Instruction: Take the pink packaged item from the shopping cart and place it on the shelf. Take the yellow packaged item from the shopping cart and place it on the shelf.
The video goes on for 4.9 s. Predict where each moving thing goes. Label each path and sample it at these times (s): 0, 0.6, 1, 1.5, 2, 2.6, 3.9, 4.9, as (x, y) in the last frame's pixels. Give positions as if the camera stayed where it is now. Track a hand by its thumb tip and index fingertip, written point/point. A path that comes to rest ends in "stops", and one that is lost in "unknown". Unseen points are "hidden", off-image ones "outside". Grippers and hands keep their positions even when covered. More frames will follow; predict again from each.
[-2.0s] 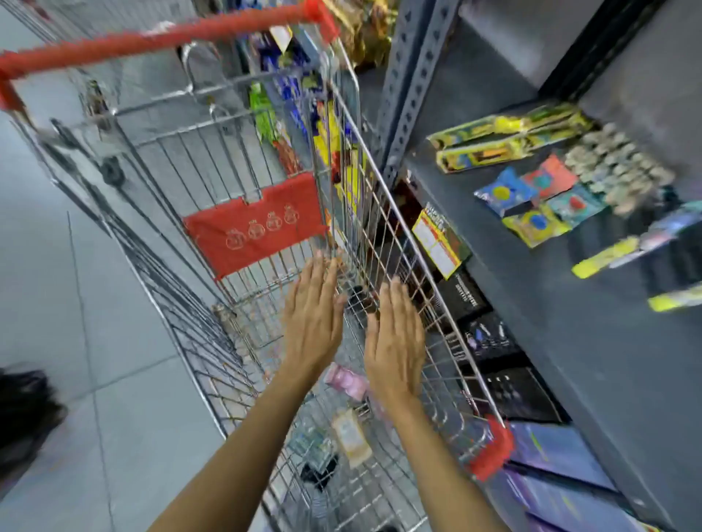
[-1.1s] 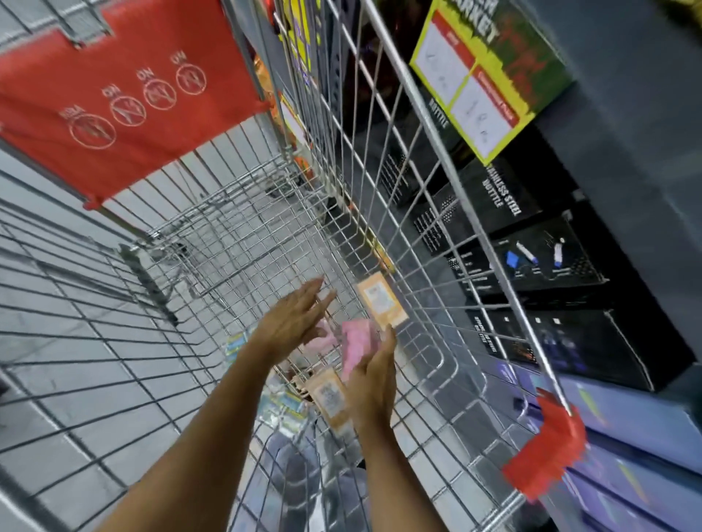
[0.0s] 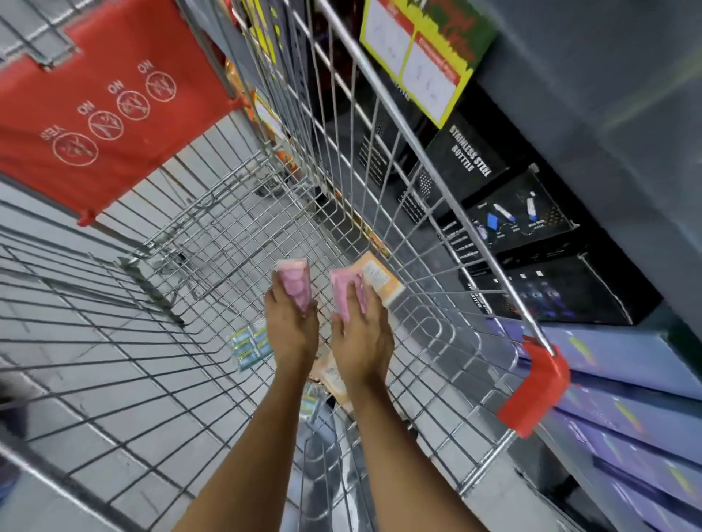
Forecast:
pink packaged item: (294, 282) (253, 100) hidden outside outside outside stops
pink packaged item: (348, 291) (399, 81) outside outside outside outside stops
yellow-orange packaged item: (333, 381) (333, 381) (333, 381) (333, 381) (333, 381) (333, 381) (333, 381) (344, 328)
yellow-orange packaged item: (377, 279) (377, 279) (377, 279) (377, 279) (377, 279) (377, 279) (377, 279) (363, 289)
left hand: (312, 300)/(273, 270) (329, 153)/(190, 62) unknown
right hand: (334, 315)/(353, 282) (387, 152)/(466, 62) unknown

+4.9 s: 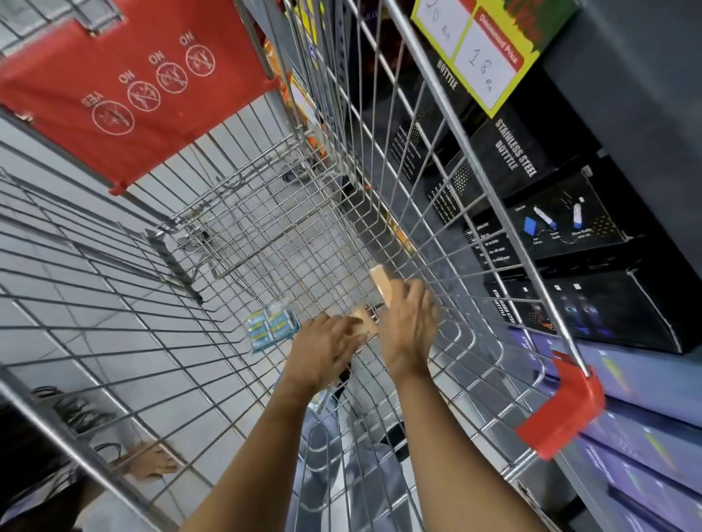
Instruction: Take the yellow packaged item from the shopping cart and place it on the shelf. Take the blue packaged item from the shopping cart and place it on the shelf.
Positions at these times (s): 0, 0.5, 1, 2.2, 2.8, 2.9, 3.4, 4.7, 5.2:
yellow-orange packaged item: (361, 322) (322, 308) (324, 295) hidden hidden hidden hidden hidden hidden
yellow-orange packaged item: (383, 285) (380, 291) (382, 289) hidden outside outside outside hidden hidden
left hand: (364, 336)/(355, 316) (328, 315)/(309, 292) (346, 314)/(318, 278) unknown
right hand: (385, 307)/(395, 289) (375, 305)/(397, 289) (371, 310)/(384, 276) unknown

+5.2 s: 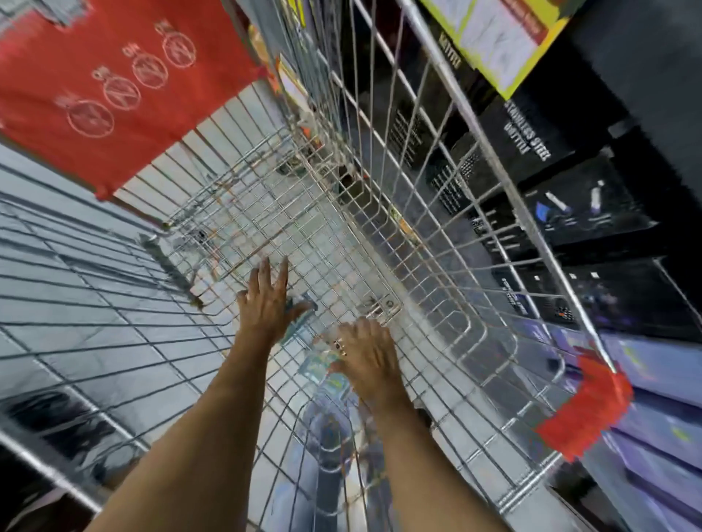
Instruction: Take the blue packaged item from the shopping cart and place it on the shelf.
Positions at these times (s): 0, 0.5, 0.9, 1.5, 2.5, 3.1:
blue striped packet: (296, 318) (306, 303) (324, 290) (327, 244) outside outside
blue striped packet: (322, 367) (358, 334) (367, 318) (390, 304) hidden hidden
left hand: (311, 301)/(283, 257) (313, 324)/(291, 284) (342, 316)/(307, 275) (354, 288)/(313, 237) unknown
right hand: (332, 358)/(346, 321) (350, 334)/(362, 294) (372, 333)/(390, 288) (380, 320)/(417, 267) unknown

